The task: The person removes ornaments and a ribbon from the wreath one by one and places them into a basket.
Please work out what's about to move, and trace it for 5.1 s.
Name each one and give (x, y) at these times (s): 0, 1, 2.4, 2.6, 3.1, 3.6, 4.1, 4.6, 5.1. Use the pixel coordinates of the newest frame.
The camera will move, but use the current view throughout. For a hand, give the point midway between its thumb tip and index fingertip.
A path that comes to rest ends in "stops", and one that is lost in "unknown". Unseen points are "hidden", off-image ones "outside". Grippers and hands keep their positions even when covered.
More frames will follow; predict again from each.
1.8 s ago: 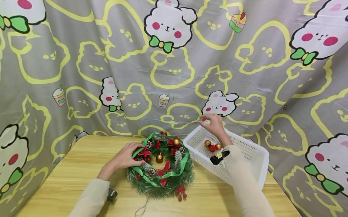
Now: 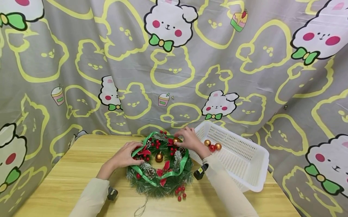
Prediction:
gold ball ornament: (177, 141) (176, 141) (177, 136) (179, 133) (187, 127) (200, 125) (205, 131) (206, 135) (206, 139)
right hand: (173, 141) (173, 143) (175, 137) (177, 134) (186, 128) (198, 126) (204, 132) (205, 135) (206, 139)

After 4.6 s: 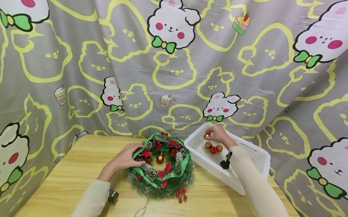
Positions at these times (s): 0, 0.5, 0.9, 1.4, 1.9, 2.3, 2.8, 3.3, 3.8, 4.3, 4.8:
gold ball ornament: (207, 136) (208, 141) stops
right hand: (206, 137) (207, 141) (209, 143) (212, 144) (211, 145) (211, 145) (211, 143) (211, 137) (204, 123) (185, 119) (165, 134)

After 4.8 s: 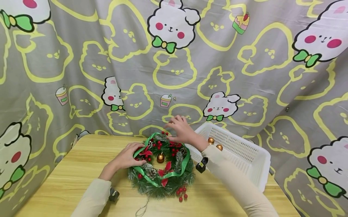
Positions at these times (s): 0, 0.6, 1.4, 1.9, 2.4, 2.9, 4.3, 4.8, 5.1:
gold ball ornament: (160, 158) (160, 158) (160, 158) (161, 158) (162, 158) (162, 157) (159, 149) (162, 145) (165, 143)
right hand: (165, 134) (160, 151) (158, 157) (158, 158) (161, 159) (161, 158) (157, 152) (161, 147) (164, 145)

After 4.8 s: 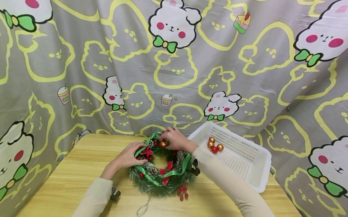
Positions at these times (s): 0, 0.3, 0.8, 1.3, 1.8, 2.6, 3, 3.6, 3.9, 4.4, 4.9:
gold ball ornament: (163, 144) (166, 142) (168, 140) (169, 136) (172, 127) (187, 115) (199, 115) (215, 124) (218, 128) (219, 132) (219, 135)
right hand: (162, 146) (165, 144) (167, 143) (168, 138) (172, 128) (187, 116) (200, 115) (216, 125) (220, 129) (221, 134) (221, 136)

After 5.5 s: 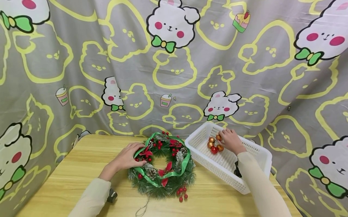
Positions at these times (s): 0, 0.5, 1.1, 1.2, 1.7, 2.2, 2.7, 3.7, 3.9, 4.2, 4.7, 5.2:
right hand: (221, 139) (219, 141) (218, 143) (219, 144) (218, 145) (218, 145) (218, 141) (197, 121) (190, 120) (180, 124) (169, 131) (165, 137)

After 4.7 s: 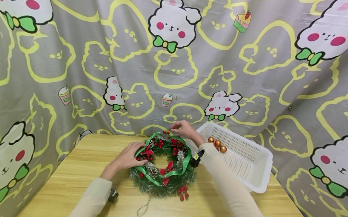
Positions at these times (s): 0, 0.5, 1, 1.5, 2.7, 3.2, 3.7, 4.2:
green satin ribbon: (164, 136) (165, 135) (165, 135) (165, 134) (172, 126) (170, 116) (178, 109) (191, 107)
right hand: (171, 130) (166, 136) (165, 137) (163, 136) (172, 126) (170, 116) (179, 109) (194, 105)

